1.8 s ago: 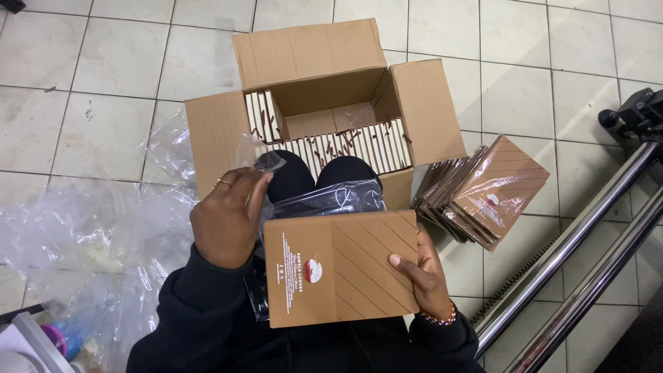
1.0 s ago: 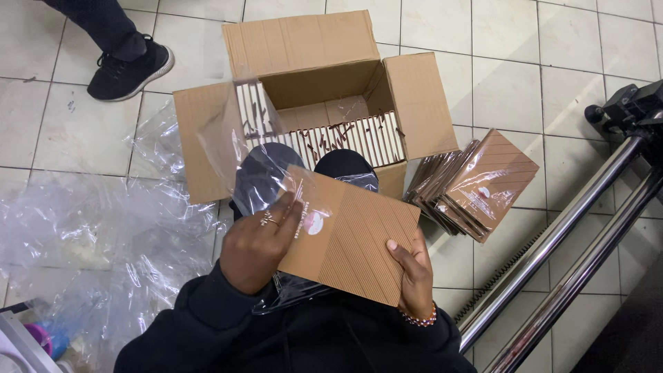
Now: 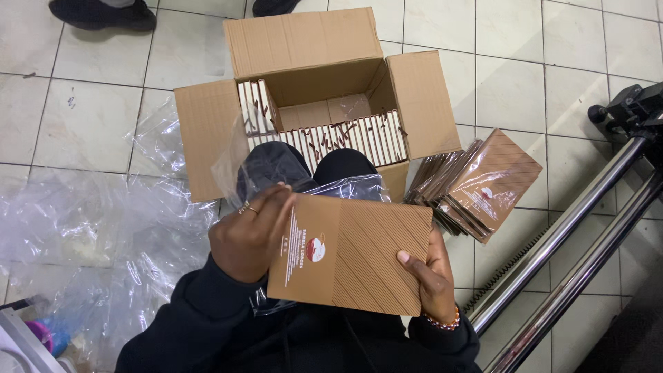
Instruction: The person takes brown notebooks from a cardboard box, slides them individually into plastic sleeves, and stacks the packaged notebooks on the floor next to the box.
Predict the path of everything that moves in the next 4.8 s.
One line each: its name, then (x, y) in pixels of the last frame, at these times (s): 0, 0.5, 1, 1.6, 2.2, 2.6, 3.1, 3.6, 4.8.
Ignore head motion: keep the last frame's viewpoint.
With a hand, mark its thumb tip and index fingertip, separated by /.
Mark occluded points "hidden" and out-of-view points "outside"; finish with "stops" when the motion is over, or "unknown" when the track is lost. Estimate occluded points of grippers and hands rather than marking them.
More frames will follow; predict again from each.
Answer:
brown notebook: (350, 254) (352, 243) (350, 229) (336, 240) (339, 218) (336, 215) (332, 216) (327, 215) (328, 207)
clear plastic sleeve: (254, 171) (258, 161) (245, 164) (248, 169) (267, 144) (267, 114) (254, 130) (252, 140) (285, 131)
left hand: (294, 199)/(287, 190) (295, 202)/(296, 194) (284, 227)/(301, 213) (291, 222)/(303, 218) (271, 217)/(268, 217) (271, 217)/(265, 218) (258, 218)/(250, 214) (236, 212)/(246, 215) (276, 211)/(243, 189)
right hand: (404, 254)/(411, 214) (405, 246)/(408, 215) (407, 234)/(409, 208) (391, 237)/(397, 203) (391, 234)/(396, 210) (386, 235)/(393, 213) (380, 237)/(381, 216) (373, 239)/(371, 224) (375, 238)/(390, 217)

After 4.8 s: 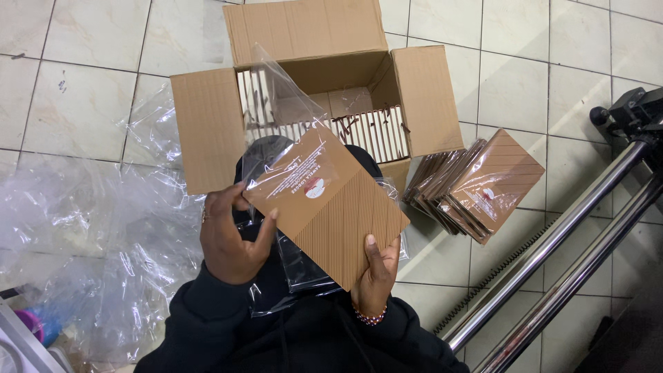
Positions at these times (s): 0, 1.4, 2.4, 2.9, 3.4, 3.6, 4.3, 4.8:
brown notebook: (326, 205) (321, 210) (311, 224) (315, 221) (315, 214) (314, 215) (308, 212) (305, 201)
clear plastic sleeve: (285, 126) (291, 94) (276, 103) (286, 99) (299, 91) (298, 95) (286, 104) (286, 133)
left hand: (273, 209)/(240, 186) (277, 199)/(280, 194) (267, 189)/(258, 176) (259, 188)/(251, 180) (263, 201)/(232, 183) (250, 207)/(257, 198) (294, 195)/(301, 180) (325, 234)/(331, 217)
right hand: (374, 239)/(389, 216) (345, 259)/(360, 245) (351, 262)/(340, 240) (343, 260)/(335, 240) (335, 271)/(341, 262) (337, 264)/(360, 234) (322, 262)/(340, 238) (322, 257)/(338, 230)

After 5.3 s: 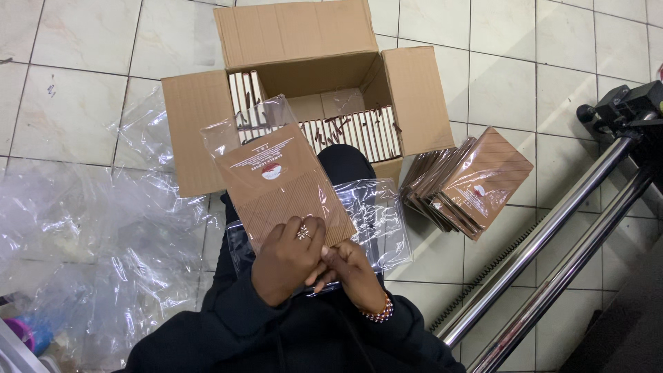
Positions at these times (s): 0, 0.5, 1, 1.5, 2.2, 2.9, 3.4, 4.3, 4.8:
brown notebook: (285, 192) (277, 178) (270, 176) (367, 147) (325, 188) (317, 179) (320, 179) (307, 173) (307, 172)
clear plastic sleeve: (278, 176) (274, 173) (270, 176) (365, 150) (325, 190) (317, 182) (320, 182) (307, 177) (307, 176)
left hand: (322, 240)/(317, 222) (325, 233)/(323, 229) (322, 233)/(317, 225) (330, 269)/(332, 259) (299, 258)/(295, 238) (303, 261)/(302, 240) (322, 248)/(332, 250) (309, 255)/(318, 288) (286, 260)/(291, 240)
right hand: (319, 249)/(311, 267) (320, 236)/(325, 240) (309, 226)/(305, 235) (363, 247)/(379, 216) (305, 249)/(305, 235) (294, 239)/(294, 228) (329, 239)/(322, 226) (341, 248)/(337, 241) (336, 250)/(348, 245)

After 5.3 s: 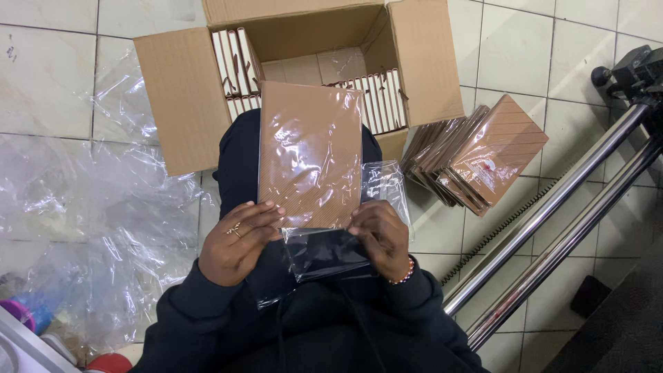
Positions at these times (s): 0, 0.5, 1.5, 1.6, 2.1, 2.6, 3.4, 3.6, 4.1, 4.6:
brown notebook: (310, 155) (304, 146) (312, 141) (312, 142) (315, 156) (304, 140) (273, 121) (266, 137) (393, 106) (519, 152)
clear plastic sleeve: (310, 157) (304, 147) (312, 141) (312, 142) (315, 156) (304, 142) (273, 121) (266, 137) (393, 106) (519, 152)
left hand: (278, 233)/(280, 231) (273, 213)/(270, 220) (268, 194)/(254, 205) (269, 196)/(253, 205) (286, 214)/(276, 228) (252, 191)/(241, 206) (246, 189)/(240, 204) (248, 202)/(245, 215) (294, 230)/(290, 206) (282, 226)/(277, 193)
right hand: (350, 230)/(353, 233) (346, 205)/(359, 193) (296, 241)/(295, 210) (293, 245)/(300, 200) (331, 201)/(321, 174) (335, 189)/(330, 188) (312, 188)/(301, 181) (304, 177)/(292, 161) (433, 189)/(442, 180) (498, 191)/(502, 184)

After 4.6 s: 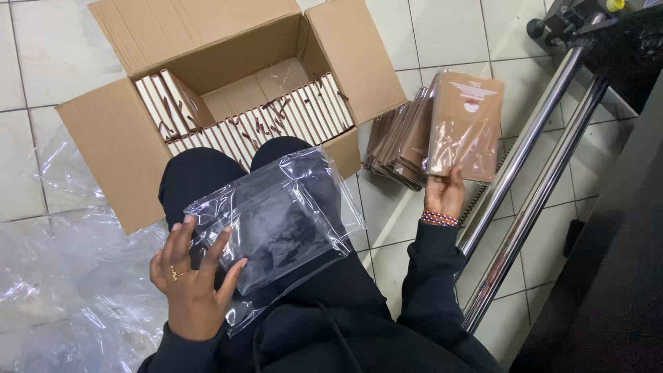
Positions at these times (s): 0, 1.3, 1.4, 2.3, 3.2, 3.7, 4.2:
brown notebook: (465, 126) (451, 123) stops
clear plastic sleeve: (465, 126) (451, 123) stops
clear plastic sleeve: (275, 218) (278, 209) (280, 215) (228, 226) (265, 253) (244, 247) (244, 266)
left hand: (243, 259)/(227, 230) (219, 287)/(176, 232) (225, 272)/(183, 226) (191, 247)/(207, 232) (211, 291)/(213, 282) (145, 270)/(149, 277) (159, 270)/(160, 275)
right hand: (457, 168)/(459, 160) (339, 228)/(346, 225) (336, 238)/(347, 238) (324, 265)/(322, 230) (342, 166)/(346, 172) (313, 233)/(319, 194) (283, 196)/(293, 198)

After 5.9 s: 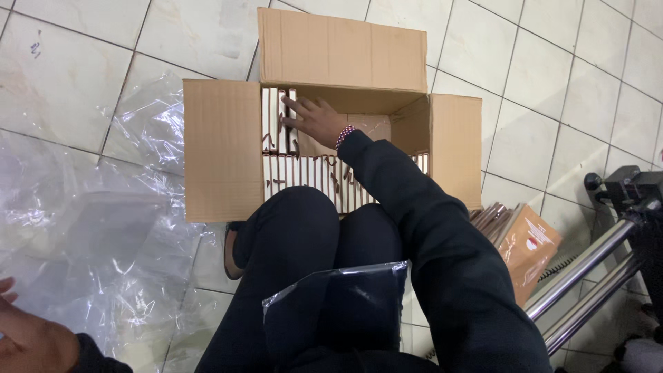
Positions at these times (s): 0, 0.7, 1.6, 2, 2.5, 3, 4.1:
clear plastic sleeve: (88, 249) (131, 235) (120, 239) (125, 228) (360, 266) (361, 276) (334, 237)
brown notebook: (293, 124) (306, 126) (338, 124) (551, 196) outside outside outside
left hand: outside/(17, 285) (51, 252)/(64, 248) (24, 271)/(46, 257) outside/(2, 287) (351, 298)/(348, 285) (355, 309)/(373, 293) (361, 308)/(378, 287)
right hand: (314, 124)/(281, 118) (308, 126)/(295, 116) (347, 120)/(337, 116) (642, 194)/(651, 197) outside/(413, 364) outside/(416, 353) (411, 346)/(409, 312)

